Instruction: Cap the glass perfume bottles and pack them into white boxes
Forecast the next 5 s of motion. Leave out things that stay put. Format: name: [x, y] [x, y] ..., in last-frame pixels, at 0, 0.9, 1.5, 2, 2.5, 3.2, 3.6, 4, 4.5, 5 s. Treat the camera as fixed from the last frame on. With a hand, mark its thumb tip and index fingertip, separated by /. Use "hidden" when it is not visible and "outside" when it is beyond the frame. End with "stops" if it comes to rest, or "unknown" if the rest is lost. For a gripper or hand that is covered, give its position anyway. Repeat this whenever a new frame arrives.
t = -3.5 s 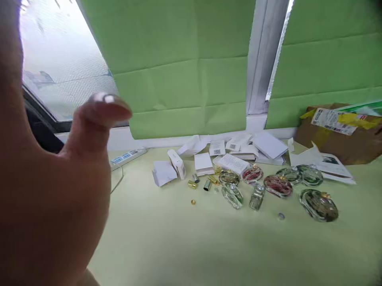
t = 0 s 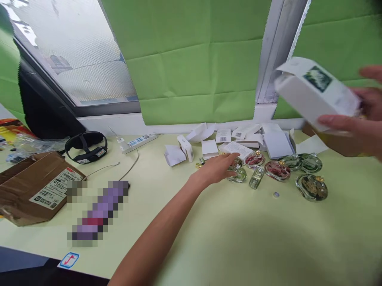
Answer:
white box with flower picture: hidden [216, 190] [211, 188] [222, 170] [226, 165] stops
left hand: [236, 175]/[239, 157] [201, 170]/[208, 159] [188, 160]/[205, 160] [197, 177]/[197, 157] [224, 196]/[217, 170] [224, 197]/[219, 174] [225, 198]/[220, 176] [225, 198]/[220, 178] [223, 196]/[220, 180] [221, 192]/[218, 174]

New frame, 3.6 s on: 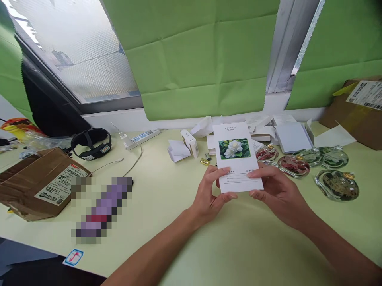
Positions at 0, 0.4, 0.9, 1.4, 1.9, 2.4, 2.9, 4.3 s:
white box with flower picture: [237, 158] [237, 157] [237, 156] [237, 156] [236, 156] [237, 156] [236, 155] [226, 211]
left hand: [235, 195]/[229, 171] [235, 195]/[230, 173] [233, 193]/[230, 175] [230, 189]/[227, 169] [233, 192]/[229, 171] [231, 190]/[228, 171] [230, 189]/[227, 171] [231, 186]/[230, 180]
right hand: [250, 192]/[250, 178] [250, 191]/[251, 180] [249, 192]/[252, 183] [253, 187]/[249, 175] [251, 190]/[249, 177] [251, 188]/[249, 178] [251, 188]/[248, 180] [364, 134]/[341, 141]

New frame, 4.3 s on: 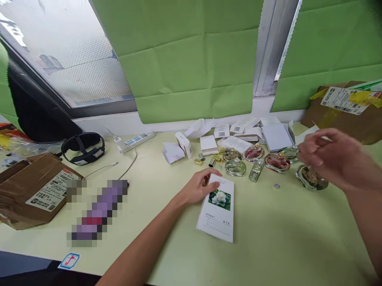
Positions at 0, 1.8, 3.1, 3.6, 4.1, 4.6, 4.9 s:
white box with flower picture: [218, 207] [197, 198] [178, 170] stops
round green glass perfume bottle: hidden [266, 180] [230, 189] [227, 189] [228, 192] [236, 194] [236, 195]
left hand: [222, 183]/[222, 178] [194, 213]/[209, 191] [223, 170]/[222, 170] [217, 171]/[219, 169] [222, 189]/[233, 177] [213, 172]/[217, 167] [216, 176]/[218, 175]
right hand: [326, 133]/[309, 139] [269, 187]/[267, 178] [233, 194]/[230, 189] [234, 193]/[226, 180] [233, 206]/[231, 174] [232, 199]/[227, 181] [240, 204]/[230, 183]

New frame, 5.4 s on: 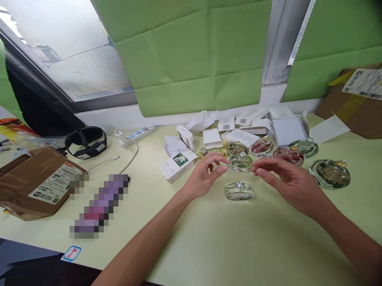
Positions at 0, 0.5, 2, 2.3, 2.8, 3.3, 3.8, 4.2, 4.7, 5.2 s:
left hand: [227, 168]/[229, 165] [240, 182]/[244, 178] [243, 202]/[240, 187] [243, 202]/[242, 186] [242, 197]/[239, 186] [239, 195]/[246, 170] [238, 193]/[244, 171] [229, 181]/[231, 158] [217, 158]/[214, 157] [214, 159]/[212, 156]
right hand: [257, 173]/[253, 166] [249, 189]/[250, 171] [244, 181]/[237, 178] [245, 183]/[240, 182] [247, 196]/[236, 178] [248, 189]/[238, 179] [247, 188]/[239, 179] [247, 187]/[237, 174] [243, 191]/[240, 165] [247, 191]/[245, 162]

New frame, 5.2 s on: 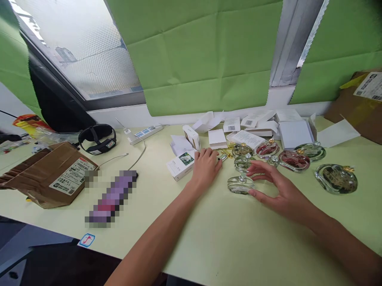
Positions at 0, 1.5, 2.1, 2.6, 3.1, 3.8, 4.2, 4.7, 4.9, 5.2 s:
white box with flower picture: [182, 164] [189, 179] [203, 163] [203, 165] [203, 165] [203, 165] [203, 165] [203, 165] [203, 165] [204, 168]
plain white cardboard box insert: [206, 122] [214, 119] [249, 121] [248, 124] [232, 118] [228, 120] [230, 121] [230, 128] [227, 120] [214, 126]
left hand: [219, 159]/[218, 156] [191, 168]/[185, 152] [209, 165]/[197, 138] [231, 143]/[227, 121] [225, 132]/[228, 125] [234, 123]/[218, 89] [234, 124]/[219, 94] [228, 131]/[228, 94] [211, 138]/[204, 107] [199, 170]/[198, 159]
right hand: [251, 191]/[250, 163] [222, 112]/[221, 116] [264, 125]/[257, 122] [262, 127]/[250, 119] [256, 123]/[240, 110] [236, 132]/[225, 114] [235, 136]/[224, 116] [243, 123]/[225, 120] [241, 124]/[227, 115] [231, 139]/[219, 117]

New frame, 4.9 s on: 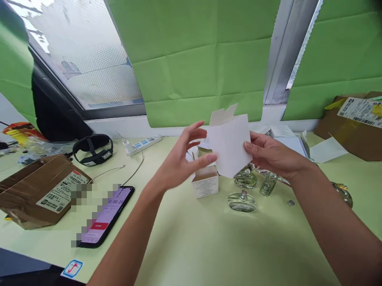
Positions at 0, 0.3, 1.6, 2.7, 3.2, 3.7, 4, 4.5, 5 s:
white box with flower picture: [206, 184] [205, 185] [217, 181] [219, 182] stops
plain white cardboard box insert: [230, 143] [218, 148] [209, 155] [211, 157] [210, 156] [211, 157] [209, 156] [212, 154] [219, 150]
left hand: [215, 159]/[207, 128] [200, 187]/[200, 176] [212, 181]/[205, 166] [213, 180]/[204, 164] [208, 174]/[204, 162] [207, 174]/[206, 163] [206, 173]/[204, 162] [208, 172]/[205, 161] [208, 172]/[206, 159]
right hand: [242, 145]/[228, 134] [233, 159]/[220, 136] [223, 165]/[218, 152] [225, 166]/[221, 156] [223, 167]/[220, 157] [224, 169]/[225, 161] [222, 168]/[223, 159] [224, 167]/[225, 158] [230, 168]/[223, 157]

